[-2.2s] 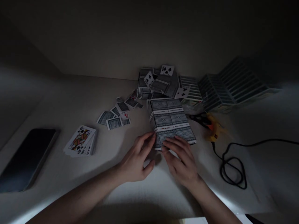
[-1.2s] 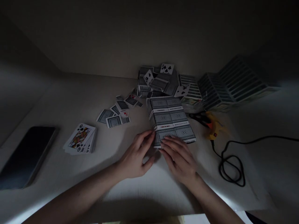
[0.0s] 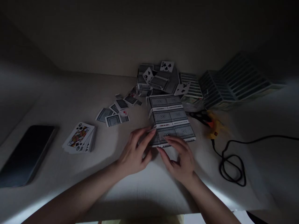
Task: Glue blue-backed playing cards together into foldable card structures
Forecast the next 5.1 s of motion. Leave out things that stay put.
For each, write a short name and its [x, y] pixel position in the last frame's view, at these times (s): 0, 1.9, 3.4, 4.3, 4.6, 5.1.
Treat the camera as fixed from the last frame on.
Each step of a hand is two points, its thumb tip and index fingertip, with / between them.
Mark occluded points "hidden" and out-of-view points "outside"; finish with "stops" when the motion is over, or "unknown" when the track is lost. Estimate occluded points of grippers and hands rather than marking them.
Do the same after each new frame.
open box made of blue-backed playing cards: [170, 119] [153, 129] [127, 125] [130, 123] [128, 121] [137, 126]
left hand: [149, 149]/[158, 133] [136, 157]/[136, 128] [149, 160]/[156, 152] [143, 158]/[154, 153] [142, 156]/[152, 153] [140, 160]/[138, 159]
right hand: [161, 150]/[167, 141] [182, 139]/[165, 136] [160, 151]/[153, 137] [155, 149]/[160, 131] [152, 143]/[153, 128] [149, 145]/[155, 148]

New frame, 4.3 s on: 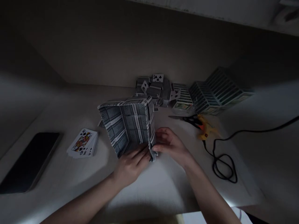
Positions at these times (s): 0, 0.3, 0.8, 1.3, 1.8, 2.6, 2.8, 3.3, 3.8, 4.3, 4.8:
open box made of blue-backed playing cards: [131, 127] [129, 125] [137, 129] [137, 127] [138, 126] [140, 121] [141, 121] [140, 122] [141, 121] [140, 124] [140, 121]
left hand: [143, 158]/[152, 154] [142, 156]/[151, 154] [140, 157]/[138, 157] [133, 153]/[132, 151] [130, 144]/[130, 132] [140, 138]/[133, 120] [139, 137]/[134, 121] [141, 140]/[136, 124] [139, 141]/[138, 129] [138, 142]/[137, 127] [131, 136]/[131, 135]
right hand: [153, 148]/[157, 133] [150, 144]/[151, 131] [148, 145]/[153, 149] [154, 120]/[161, 99] [146, 120]/[150, 107] [150, 117]/[155, 108] [150, 117]/[155, 108] [149, 129]/[141, 121] [148, 122]/[141, 122] [148, 123]/[141, 122] [143, 130]/[138, 133]

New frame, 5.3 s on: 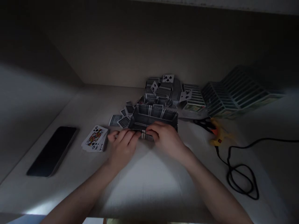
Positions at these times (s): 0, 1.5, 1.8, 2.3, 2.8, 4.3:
open box made of blue-backed playing cards: [150, 121] [154, 120] [157, 119] [158, 119] [159, 120] [164, 126]
left hand: [136, 136]/[141, 134] [137, 133]/[136, 130] [138, 137]/[142, 135] [140, 138]/[144, 134] [141, 140]/[143, 134] [146, 138]/[145, 122]
right hand: [150, 132]/[145, 134] [159, 135]/[149, 136] [165, 134]/[153, 135] [158, 132]/[154, 136] [152, 144]/[148, 132] [185, 108]/[187, 115]

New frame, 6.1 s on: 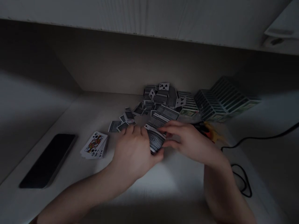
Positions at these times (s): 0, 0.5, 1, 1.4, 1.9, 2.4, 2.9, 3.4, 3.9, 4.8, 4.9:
open box made of blue-backed playing cards: [158, 126] [160, 125] [163, 123] [164, 124] [164, 128] stops
left hand: [160, 147]/[146, 139] [158, 148]/[150, 139] [156, 146]/[150, 132] [156, 146]/[153, 133] [162, 151]/[155, 141] [162, 153]/[158, 144] [164, 156]/[160, 145] [164, 155]/[161, 146] [163, 154]/[160, 144] [167, 154]/[161, 145] [166, 154]/[161, 145]
right hand: [162, 142]/[157, 134] [160, 147]/[159, 141] [158, 140]/[159, 129] [159, 143]/[162, 132] [166, 148]/[166, 138] [170, 150]/[170, 140] [172, 154]/[170, 144] [172, 153]/[171, 140] [171, 151]/[169, 143] [173, 151]/[173, 145] [173, 151]/[173, 146]

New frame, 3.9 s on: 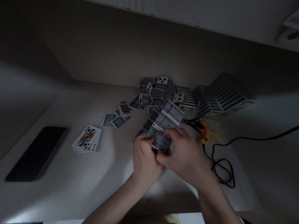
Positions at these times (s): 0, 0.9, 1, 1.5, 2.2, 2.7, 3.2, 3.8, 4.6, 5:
open box made of blue-backed playing cards: [161, 126] [161, 126] [161, 126] [161, 126] [154, 124] [143, 126] [143, 126] [142, 127] [142, 127] [140, 126]
left hand: [157, 150]/[154, 141] [161, 150]/[156, 142] [160, 150]/[156, 142] [159, 149]/[155, 142] [163, 156]/[150, 142] [143, 149]/[145, 136] [141, 151]/[145, 137] [142, 151]/[145, 141] [143, 150]/[144, 143] [144, 150]/[142, 144]
right hand: [165, 148]/[164, 140] [167, 148]/[167, 142] [167, 148]/[168, 143] [167, 148]/[168, 143] [164, 145]/[161, 139] [152, 147]/[151, 141] [152, 150]/[149, 138] [151, 151]/[147, 140] [150, 149]/[146, 143] [152, 150]/[145, 143]

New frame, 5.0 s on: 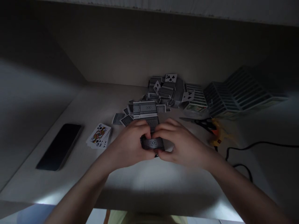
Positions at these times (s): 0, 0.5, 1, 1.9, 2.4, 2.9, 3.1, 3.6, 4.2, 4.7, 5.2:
left hand: [151, 149]/[149, 144] [149, 149]/[151, 143] [150, 149]/[152, 141] [152, 149]/[154, 142] [150, 150]/[152, 138] [149, 148]/[150, 139] [149, 147]/[150, 140] [148, 151]/[150, 137] [151, 151]/[152, 137] [152, 151]/[151, 137] [152, 150]/[150, 139]
right hand: [159, 149]/[152, 142] [157, 149]/[152, 142] [164, 151]/[158, 136] [163, 151]/[159, 138] [162, 151]/[160, 139] [161, 151]/[158, 139] [161, 151]/[159, 139] [165, 149]/[163, 137] [163, 149]/[161, 137] [163, 149]/[161, 137] [161, 150]/[159, 138]

